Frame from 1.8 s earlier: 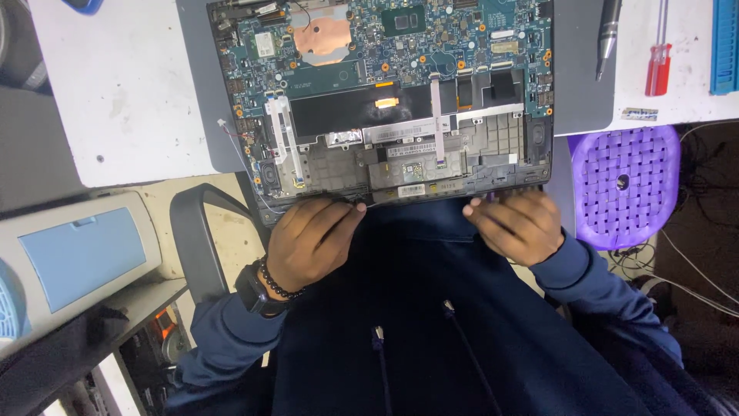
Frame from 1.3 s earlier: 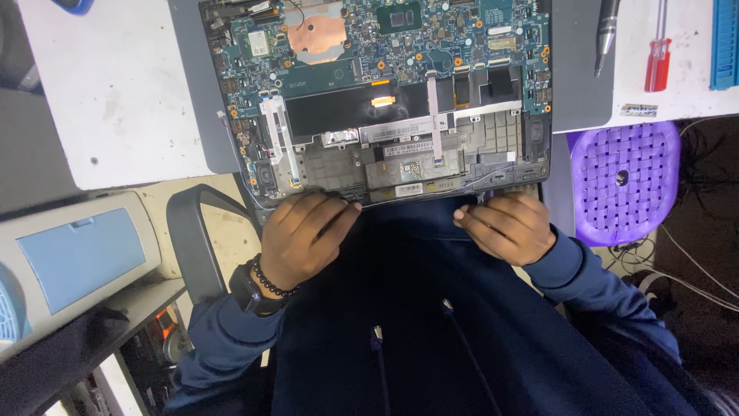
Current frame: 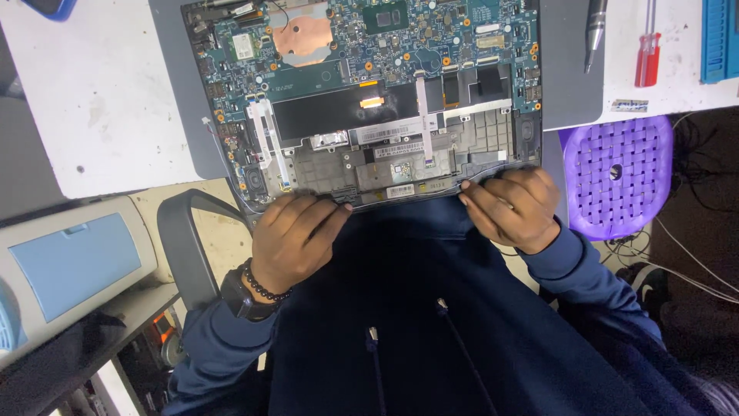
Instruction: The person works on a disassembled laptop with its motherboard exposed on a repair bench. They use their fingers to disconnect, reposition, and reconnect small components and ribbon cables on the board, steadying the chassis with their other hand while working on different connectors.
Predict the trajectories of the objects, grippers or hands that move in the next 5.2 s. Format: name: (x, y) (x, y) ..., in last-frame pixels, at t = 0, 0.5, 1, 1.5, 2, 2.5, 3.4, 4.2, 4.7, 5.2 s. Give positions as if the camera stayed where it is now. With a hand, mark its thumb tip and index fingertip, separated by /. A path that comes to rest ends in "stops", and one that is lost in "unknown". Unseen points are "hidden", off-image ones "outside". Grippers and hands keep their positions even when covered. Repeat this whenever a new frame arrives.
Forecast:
thin speaker cable with white connector: (271, 205) (271, 204) (273, 204) (272, 209) (268, 211) (238, 185) (209, 151) (220, 144) (245, 131) (252, 134)
left hand: (331, 225)/(349, 210) (328, 226)/(350, 211) (331, 229)/(356, 213) (335, 230)/(360, 211) (333, 224)/(347, 215) (237, 185)/(233, 174) (215, 148)/(188, 117) (220, 161)/(217, 143) (238, 149)/(239, 138) (257, 150)/(255, 139)
right hand: (468, 196)/(466, 186) (465, 196)/(462, 186) (467, 197)/(461, 191) (453, 201)/(451, 190) (442, 217)/(429, 204) (440, 203)/(433, 197) (264, 162)/(266, 131) (227, 121)/(217, 112) (256, 116)/(255, 102) (253, 114)/(248, 101)

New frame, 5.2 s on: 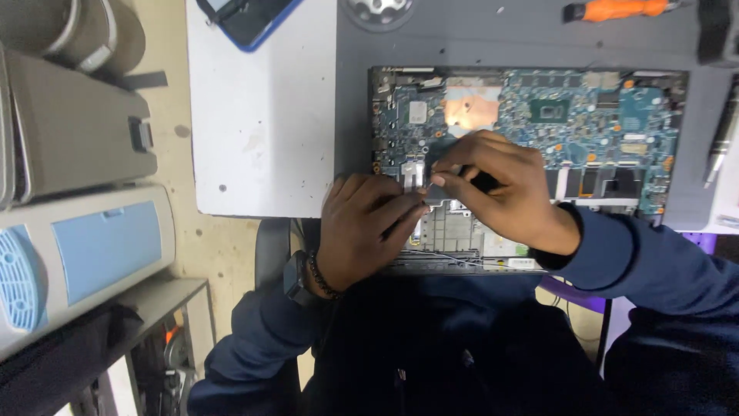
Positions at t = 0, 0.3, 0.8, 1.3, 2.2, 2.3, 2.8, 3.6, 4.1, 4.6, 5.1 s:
thin speaker cable with white connector: (424, 194) (421, 185) (420, 182) (403, 176) (399, 177) (399, 178) (407, 181) (403, 195) (399, 189) (393, 180) (391, 178)
left hand: (423, 209)/(423, 198) (417, 205)/(415, 196) (407, 204)/(415, 188) (401, 193)/(402, 177) (391, 193)/(393, 177) (394, 193)/(395, 179) (394, 200)/(407, 185) (365, 176)/(371, 158) (367, 174)/(372, 154) (380, 172)/(378, 152) (387, 153)/(378, 147)
right hand: (431, 177)/(432, 166) (435, 173)/(436, 168) (487, 124)/(495, 122) (458, 152)/(461, 146) (419, 184)/(414, 169) (418, 184)/(413, 171) (411, 171)/(407, 165) (414, 171)/(419, 167) (413, 155)/(416, 159) (410, 152)/(411, 156) (400, 150)/(407, 149)

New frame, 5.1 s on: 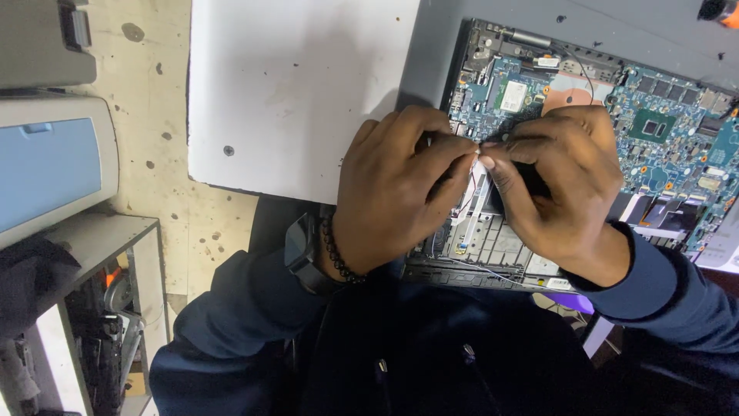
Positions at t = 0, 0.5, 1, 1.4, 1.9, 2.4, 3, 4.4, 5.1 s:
thin speaker cable with white connector: (469, 185) (468, 189) (468, 187) (465, 185) (474, 196) (469, 194) (477, 197) (481, 196) (473, 192)
left hand: (473, 151)/(466, 143) (470, 149)/(462, 147) (469, 153)/(464, 143) (467, 157)/(460, 148) (475, 157)/(474, 151) (470, 155)/(472, 147) (481, 155)/(465, 162) (489, 152)/(471, 164) (483, 150)/(467, 149)
right hand: (488, 150)/(492, 149) (487, 149)/(493, 146) (480, 151)/(493, 147) (484, 157)/(493, 153) (501, 162)/(500, 154) (511, 160)/(494, 151) (498, 166)/(499, 159) (500, 152)/(506, 150) (493, 153)/(499, 148)

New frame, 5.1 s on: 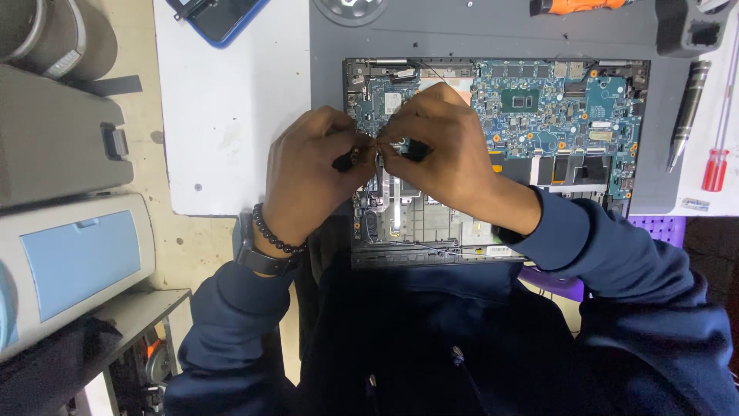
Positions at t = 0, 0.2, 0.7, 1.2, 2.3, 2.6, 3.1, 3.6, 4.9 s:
thin speaker cable with white connector: (378, 178) (379, 178) (379, 185) (382, 189) (382, 192) (382, 192) (382, 189) (385, 192) (377, 191)
left hand: (371, 144)/(366, 148) (374, 145)/(367, 146) (377, 146)/(370, 147) (375, 156)/(376, 155) (373, 163)/(374, 156) (374, 160)/(376, 155) (377, 169)/(391, 171) (378, 175)/(393, 186) (377, 163)/(378, 153)
right hand: (383, 145)/(383, 140) (382, 145)/(382, 140) (388, 149)/(390, 145) (392, 155)/(391, 153) (395, 162)/(386, 159) (394, 157)/(384, 154) (390, 155)/(378, 149) (390, 155)/(380, 157) (395, 145)/(385, 160)

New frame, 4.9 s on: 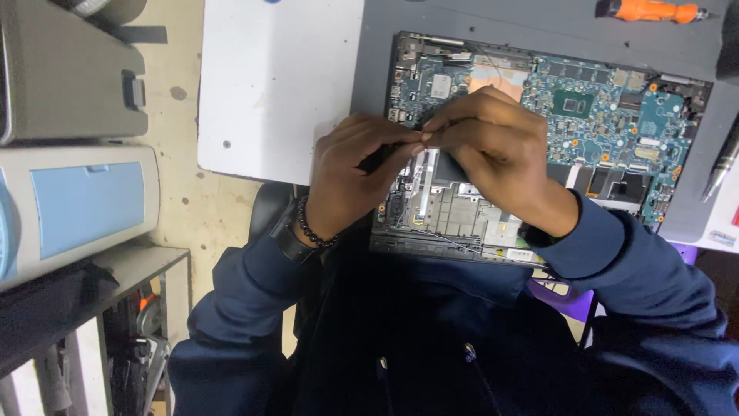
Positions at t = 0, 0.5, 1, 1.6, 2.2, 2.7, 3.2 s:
left hand: (418, 144)/(422, 134) (418, 147)/(412, 132) (411, 137)/(406, 128) (401, 140)/(416, 127) (405, 138)/(417, 129) (413, 136)/(405, 126) (406, 134)/(399, 132)
right hand: (440, 128)/(427, 142) (418, 138)/(434, 134) (418, 137)/(431, 137) (424, 139)/(428, 137) (426, 141)/(428, 138) (420, 134)/(433, 134) (413, 131)/(426, 135)

